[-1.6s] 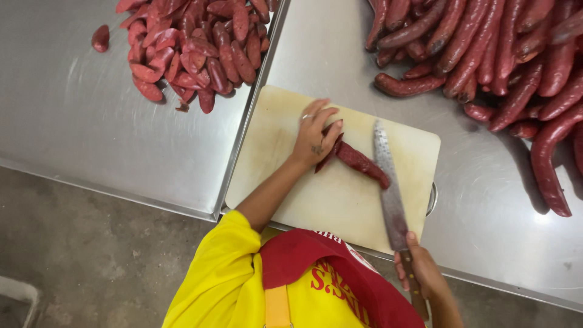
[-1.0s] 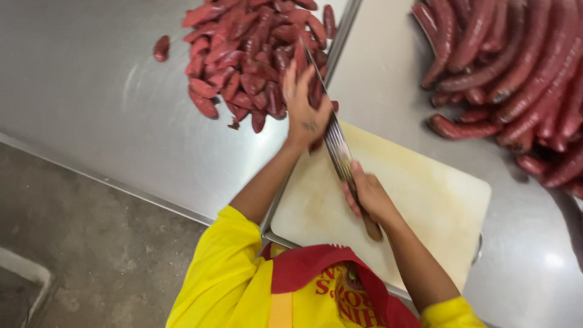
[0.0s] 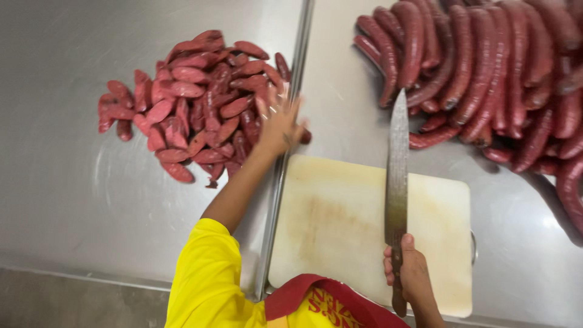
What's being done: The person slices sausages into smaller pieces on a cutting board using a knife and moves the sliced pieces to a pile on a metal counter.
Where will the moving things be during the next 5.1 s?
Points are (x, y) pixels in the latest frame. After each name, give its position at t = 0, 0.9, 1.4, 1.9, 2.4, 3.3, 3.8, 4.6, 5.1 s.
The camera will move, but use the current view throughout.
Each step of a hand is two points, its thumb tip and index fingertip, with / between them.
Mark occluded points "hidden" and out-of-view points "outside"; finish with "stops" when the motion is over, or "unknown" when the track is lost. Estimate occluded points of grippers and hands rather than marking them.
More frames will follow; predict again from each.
large kitchen knife: (396, 200) (454, 237) (471, 228) (432, 249) (415, 272) (354, 232) (378, 259) (388, 272) (374, 257)
red sausage end piece: (304, 137) (285, 102) (285, 102) hidden hidden hidden hidden hidden hidden
smooth dark red sausage: (391, 26) (400, 19) (390, 33) (349, 229) (331, 224) (331, 225) (326, 221) (320, 220) (328, 223)
left hand: (304, 123)/(298, 97) (407, 18)/(396, 16) (379, 48)/(381, 36) (357, 243)/(344, 225) (372, 246)/(369, 243) (371, 250)/(362, 248) (366, 246)/(358, 245) (348, 243)/(346, 240) (340, 242)/(341, 237)
right hand: (410, 234)/(387, 255) (462, 273)/(436, 288) (478, 276)/(448, 286) (466, 296)/(447, 312) (469, 313)/(481, 325) (400, 269)/(389, 253) (419, 291)/(426, 307) (426, 316)/(424, 303) (426, 304)/(414, 287)

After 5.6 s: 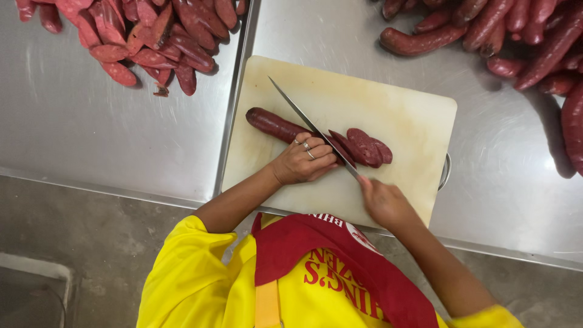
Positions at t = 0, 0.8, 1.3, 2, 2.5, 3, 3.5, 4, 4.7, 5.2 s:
large kitchen knife: (332, 147) (332, 147) (380, 188) (305, 123) (357, 191) (306, 128) (320, 155) (323, 157) (262, 113) (401, 192)
smooth dark red sausage: (317, 142) (333, 137) (337, 136) (337, 138) (333, 140) (337, 136) (337, 137) (333, 133) (323, 130) (326, 134)
left hand: (333, 163)/(334, 158) (329, 156)/(327, 149) (321, 150)/(316, 142) (310, 153)/(312, 145) (306, 154)/(303, 146) (296, 149)/(300, 140) (295, 148)/(296, 140) (283, 139)/(279, 128) (272, 139)/(269, 130) (283, 107)/(282, 100)
right hand: (367, 183)/(371, 179) (364, 186)/(375, 193) (420, 231)/(419, 224) (340, 158)/(348, 171) (394, 231)/(401, 240) (344, 173)/(346, 166) (348, 193)/(353, 194) (352, 196)/(357, 196) (298, 144)/(309, 163) (414, 221)/(402, 253)

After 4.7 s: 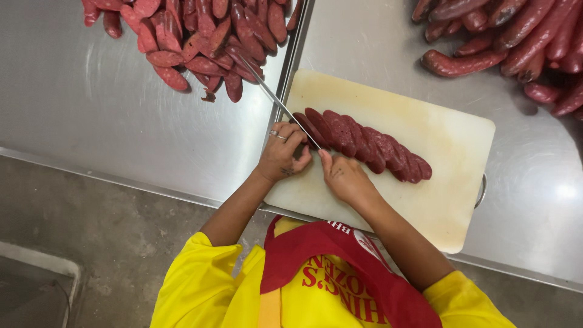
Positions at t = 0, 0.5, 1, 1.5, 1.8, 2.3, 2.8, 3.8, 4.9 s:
large kitchen knife: (296, 121) (426, 212) (374, 193) (297, 39) (366, 78) (475, 169) (472, 170) (512, 181) (437, 200)
smooth dark red sausage: (360, 144) (361, 148) (344, 143) outside outside outside outside outside hidden
red sausage end piece: hidden hidden (355, 194) (359, 184) (359, 184) (359, 184) (261, 49) hidden hidden
red sausage with blackened tip: hidden hidden hidden outside outside outside outside outside (348, 142)
left hand: (304, 147)/(303, 139) (317, 117)/(318, 110) (372, 154)/(339, 116) outside outside (366, 150)/(384, 123) (283, 28)/(280, 24) (428, 9)/(398, 12) (394, 173)/(390, 164)
right hand: (328, 155)/(336, 174) (438, 243)/(422, 275) (397, 212)/(387, 243) (321, 62)/(315, 103) (389, 111)/(372, 143) (469, 211)/(430, 219) (472, 214)/(435, 224) (497, 228)/(456, 230) (477, 233)/(476, 252)

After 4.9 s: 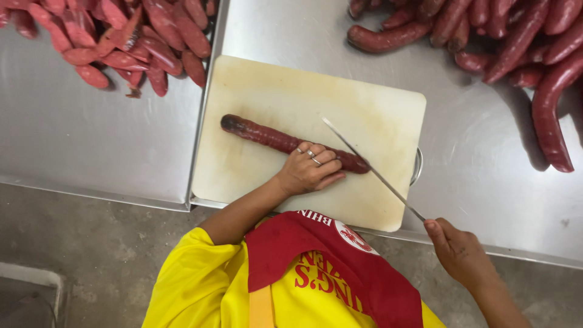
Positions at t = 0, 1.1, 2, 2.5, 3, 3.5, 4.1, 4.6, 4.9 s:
large kitchen knife: (394, 191) (385, 202) (376, 202) (332, 161) (308, 148) (358, 192) (322, 164) (292, 139) (310, 157)
left hand: (343, 173)/(338, 165) (339, 172)/(329, 170) (309, 168)/(309, 166) (295, 163)/(299, 160) (303, 166)/(306, 160) (294, 161)/(294, 154) (287, 159)/(282, 149) (286, 158)/(282, 148) (273, 152)/(271, 145)
right hand: (432, 222)/(434, 239) (428, 236)/(437, 245) (417, 237)/(421, 240) (371, 193)/(370, 188) (342, 184)/(352, 186) (400, 237)/(395, 219) (363, 204)/(363, 195) (325, 170)/(334, 182) (345, 191)/(349, 195)

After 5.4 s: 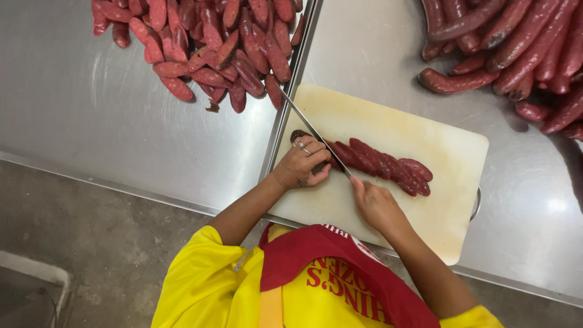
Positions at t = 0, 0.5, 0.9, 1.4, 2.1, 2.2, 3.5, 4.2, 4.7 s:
large kitchen knife: (326, 146) (378, 214) (311, 130) (367, 214) (353, 191) (395, 222) (316, 54) (479, 149) (500, 188)
red sausage with blackened tip: (360, 159) (361, 159) (363, 159) (364, 156) (357, 156) (358, 155) outside outside outside
left hand: (326, 165)/(327, 158) (322, 160)/(321, 152) (317, 159)/(319, 151) (314, 153)/(311, 145) (309, 148)/(292, 130) (317, 135)/(298, 116) outside (406, 197)/(424, 187) outside
right hand: (356, 180)/(359, 197) (414, 256)/(420, 269) (342, 164)/(347, 183) (400, 255)/(404, 262) (381, 209)/(390, 244) (425, 244)/(421, 278) (336, 76)/(329, 110) (461, 203)/(434, 207) (487, 232)/(458, 235)

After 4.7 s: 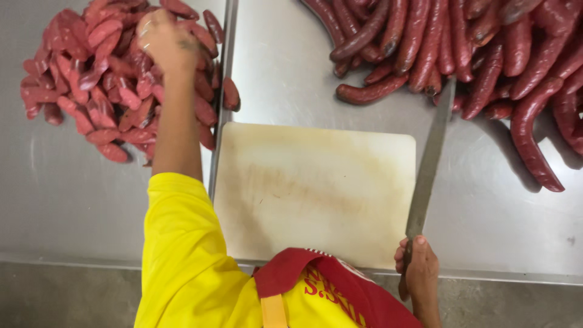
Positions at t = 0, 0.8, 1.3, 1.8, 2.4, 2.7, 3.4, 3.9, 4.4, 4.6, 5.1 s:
large kitchen knife: (424, 191) (435, 187) (379, 201) (360, 227) (359, 238) (369, 250) (311, 201) (354, 244) (343, 241) (353, 250) (328, 226)
slender curved red sausage: (326, 18) outside (292, 208) (286, 207) (283, 203) (285, 205) (286, 205) (283, 207) (280, 207) (279, 206) (285, 206)
left hand: (186, 31)/(171, 14) outside/(288, 15) (268, 217)/(259, 205) (290, 211)/(299, 202) (316, 218)/(313, 212) (322, 226)/(318, 220) (321, 227)/(318, 223) (313, 227)/(310, 223) (293, 223)/(295, 218) (292, 225)/(294, 217) (281, 224)/(286, 217)
right hand: (423, 237)/(403, 245) (431, 236)/(409, 242) (400, 249)/(387, 259) (394, 262)/(394, 281) (400, 274)/(407, 295) (419, 291)/(424, 299) (350, 231)/(354, 241) (394, 282)/(398, 283) (384, 274)/(391, 281) (393, 286)/(395, 284) (368, 261)/(371, 264)

